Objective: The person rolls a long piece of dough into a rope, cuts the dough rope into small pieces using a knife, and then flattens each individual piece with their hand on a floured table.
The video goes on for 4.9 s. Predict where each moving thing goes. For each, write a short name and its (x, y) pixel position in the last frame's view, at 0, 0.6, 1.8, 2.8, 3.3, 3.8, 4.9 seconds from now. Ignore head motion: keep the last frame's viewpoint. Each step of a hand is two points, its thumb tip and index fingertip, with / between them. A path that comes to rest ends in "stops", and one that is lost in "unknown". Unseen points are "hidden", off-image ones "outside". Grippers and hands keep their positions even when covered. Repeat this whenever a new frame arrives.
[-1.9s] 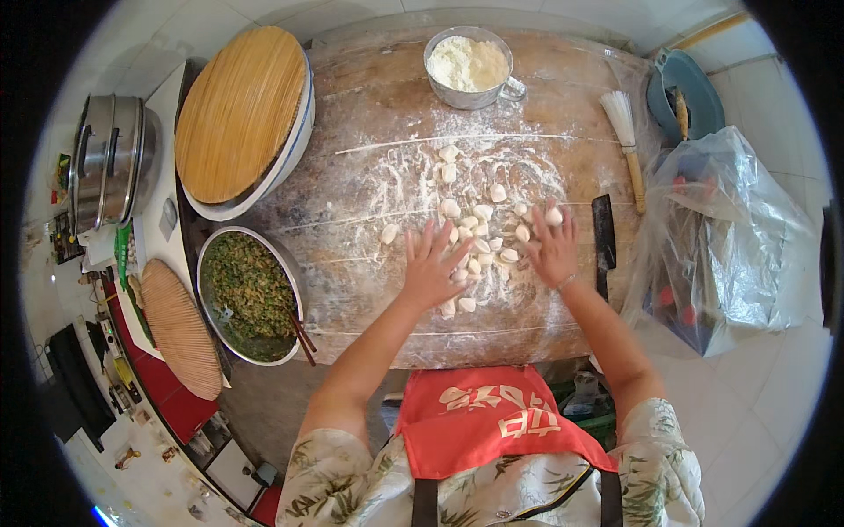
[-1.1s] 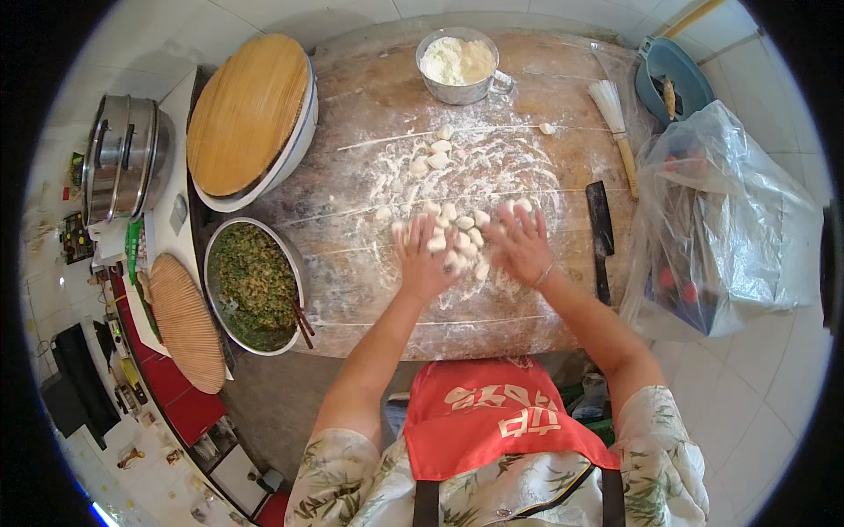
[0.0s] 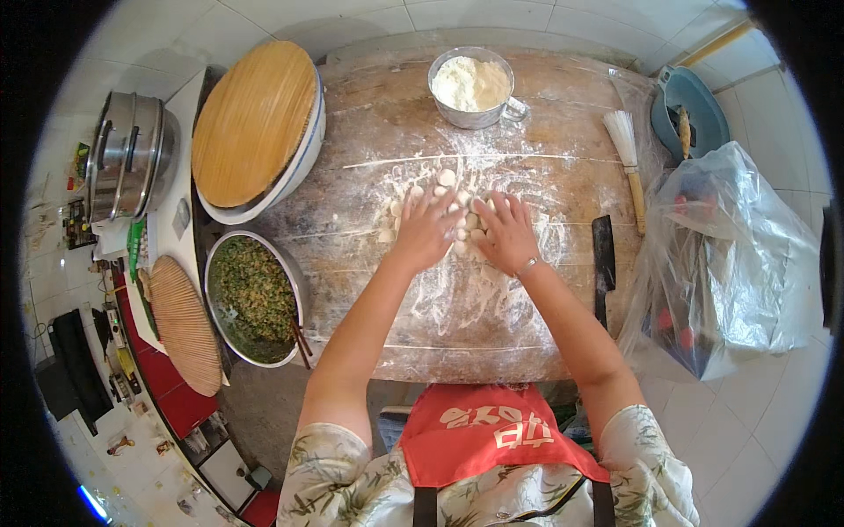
small dough piece: hidden hidden hidden (520, 275) (549, 285) (536, 281) (540, 288)
left hand: (453, 239)/(462, 212) (430, 224)/(408, 198) (432, 289)/(433, 264) (434, 287)/(426, 268) (436, 292)/(427, 266) (440, 297)/(430, 274) (435, 299)/(420, 277)
right hand: (482, 239)/(481, 204) (500, 239)/(501, 204) (497, 270)/(490, 240) (518, 276)/(523, 262) (536, 287)/(551, 266) (536, 279)/(547, 266) (542, 297)/(547, 272)

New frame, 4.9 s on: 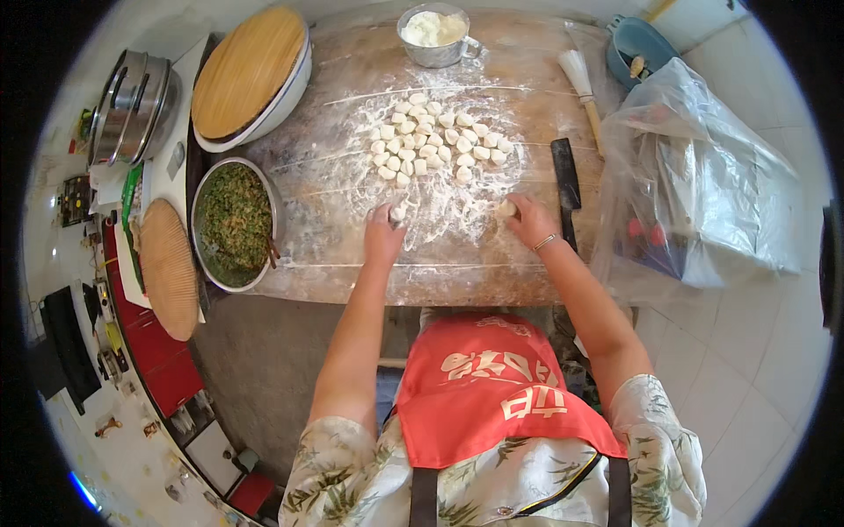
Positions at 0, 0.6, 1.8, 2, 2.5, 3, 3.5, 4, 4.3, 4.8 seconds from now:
small dough piece: (397, 212) hidden (405, 235) stops
small dough piece: (506, 208) hidden (457, 232) stops
small dough piece: hidden hidden (386, 206) (389, 205) (393, 217) (398, 229) stops
small dough piece: hidden hidden (508, 202) (503, 204) (486, 210) (468, 217) stops
small dough piece: hidden hidden hidden hidden hidden hidden (380, 190) (379, 191) (381, 200) (383, 215)
small dough piece: hidden hidden hidden hidden hidden (494, 143) (497, 183) (491, 186) (488, 191) (484, 201)
left hand: (406, 227)/(393, 206) (427, 202)/(395, 178) (398, 211)/(391, 200) (399, 214)/(389, 197) (414, 186)/(383, 163) (398, 209)/(386, 192) (387, 198)/(376, 181) (389, 197)/(376, 185) (395, 181)/(362, 159) (390, 211)/(385, 194)
right hand: (510, 221)/(514, 198) (488, 210)/(514, 176) (510, 211)/(519, 196) (509, 216)/(518, 200) (491, 195)/(522, 170) (498, 178)/(503, 160) (515, 197)/(519, 182) (511, 196)/(515, 187) (502, 185)/(527, 161) (497, 208)/(500, 190)

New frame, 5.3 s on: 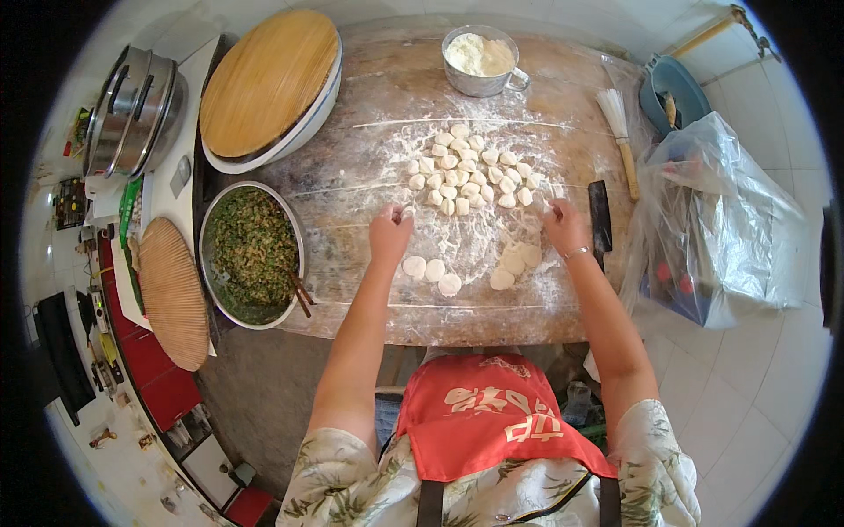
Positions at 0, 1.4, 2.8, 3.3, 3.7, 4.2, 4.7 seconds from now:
small dough piece: (405, 212) hidden (417, 246) stops
small dough piece: (547, 208) hidden (528, 253) stops
left hand: (410, 215)/(402, 210) (415, 243)/(412, 229) (408, 231)/(404, 210) (403, 191)/(396, 177) (398, 189)/(385, 166) (397, 194)/(391, 173) (442, 208)/(433, 185)
right hand: (548, 215)/(550, 206) (521, 249)/(527, 229) (534, 248)/(539, 224) (546, 195)/(550, 184) (547, 195)/(557, 180) (540, 209)/(550, 185) (503, 208)/(511, 190)

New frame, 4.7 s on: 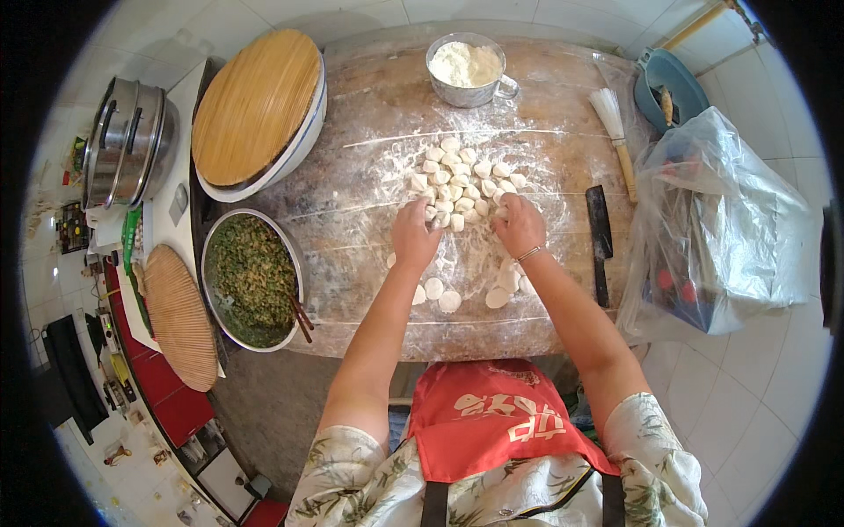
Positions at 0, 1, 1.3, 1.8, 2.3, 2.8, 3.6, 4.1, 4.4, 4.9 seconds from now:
small dough piece: hidden hidden hidden (431, 199) (405, 220) (399, 224) (401, 224) (409, 239) (414, 247) (421, 261)
small dough piece: hidden hidden hidden (543, 201) (543, 208) (548, 209) (552, 214) (543, 225) (537, 231) (528, 241)
left hand: (437, 224)/(427, 201) (414, 233)/(409, 209) (445, 268)/(444, 245) (436, 204)/(429, 189) (411, 228)/(398, 206) (406, 233)/(390, 213) (410, 226)/(394, 203) (415, 221)/(403, 197) (438, 241)/(430, 217) (393, 230)/(383, 210)
right hand: (499, 220)/(506, 202) (530, 227)/(539, 200) (512, 241)/(514, 214) (538, 208)/(542, 197) (543, 220)/(549, 198) (548, 216)/(554, 203) (543, 214)/(552, 195) (533, 217)/(547, 189) (500, 228)/(508, 207) (548, 218)/(557, 197)

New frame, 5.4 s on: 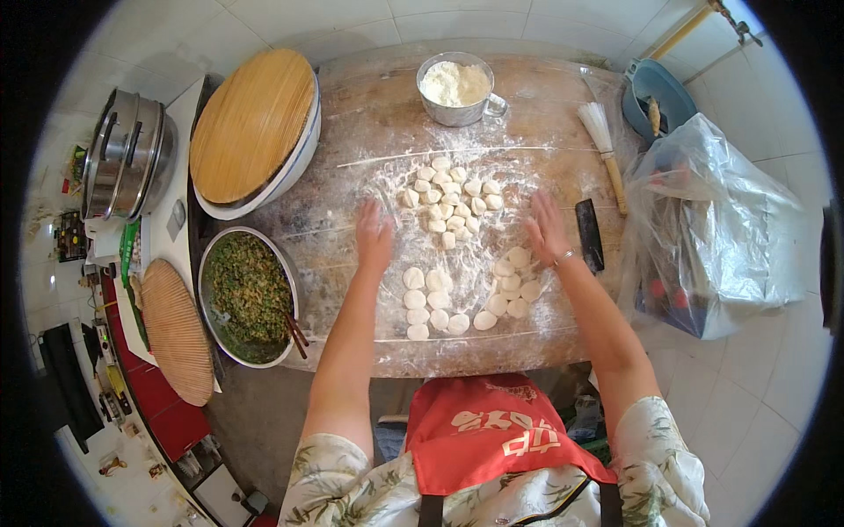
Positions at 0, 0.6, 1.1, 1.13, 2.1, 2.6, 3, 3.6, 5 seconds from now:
small dough piece: (385, 257) (394, 277) stops
small dough piece: hidden (446, 235) (382, 235) (382, 235) hidden hidden hidden hidden hidden
small dough piece: hidden (491, 198) (536, 217) (535, 217) hidden hidden hidden hidden hidden
left hand: (392, 225)/(379, 204) (447, 246)/(436, 224) (388, 247)/(376, 224) (391, 248)/(380, 224) (408, 266)/(402, 245) (395, 234)/(387, 214) (398, 201)/(375, 177) (413, 212)/(406, 185) (402, 203)/(398, 195)
right hand: (525, 227)/(532, 201) (493, 209)/(495, 193) (536, 223)/(534, 207) (536, 223)/(533, 208) (515, 264)/(519, 247) (507, 228)/(506, 216) (514, 205)/(536, 179) (491, 196)/(487, 179) (499, 199)/(504, 193)

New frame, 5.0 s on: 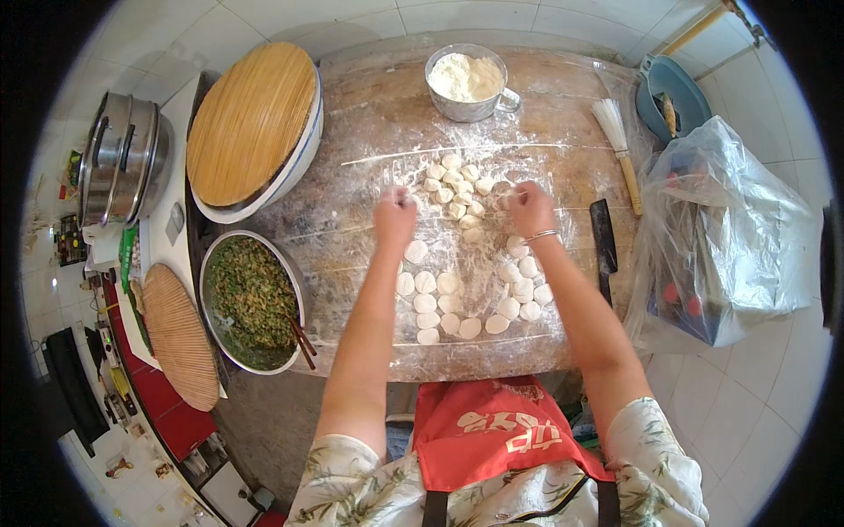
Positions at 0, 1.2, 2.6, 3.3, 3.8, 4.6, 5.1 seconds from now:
small dough piece: hidden hidden hidden hidden hidden (413, 216) (392, 194)
small dough piece: hidden hidden hidden hidden hidden (496, 215) (534, 189)
left hand: (412, 201)/(406, 193) (431, 197)/(424, 175) (432, 195)/(429, 168) (417, 169)/(405, 147) (430, 256)/(430, 233) (416, 224)/(411, 201) (385, 191)/(382, 183)
right hand: (512, 198)/(518, 192) (495, 202)/(492, 178) (487, 192)/(484, 178) (513, 174)/(525, 145) (528, 255)/(522, 230) (507, 220)/(500, 203) (536, 186)/(537, 180)

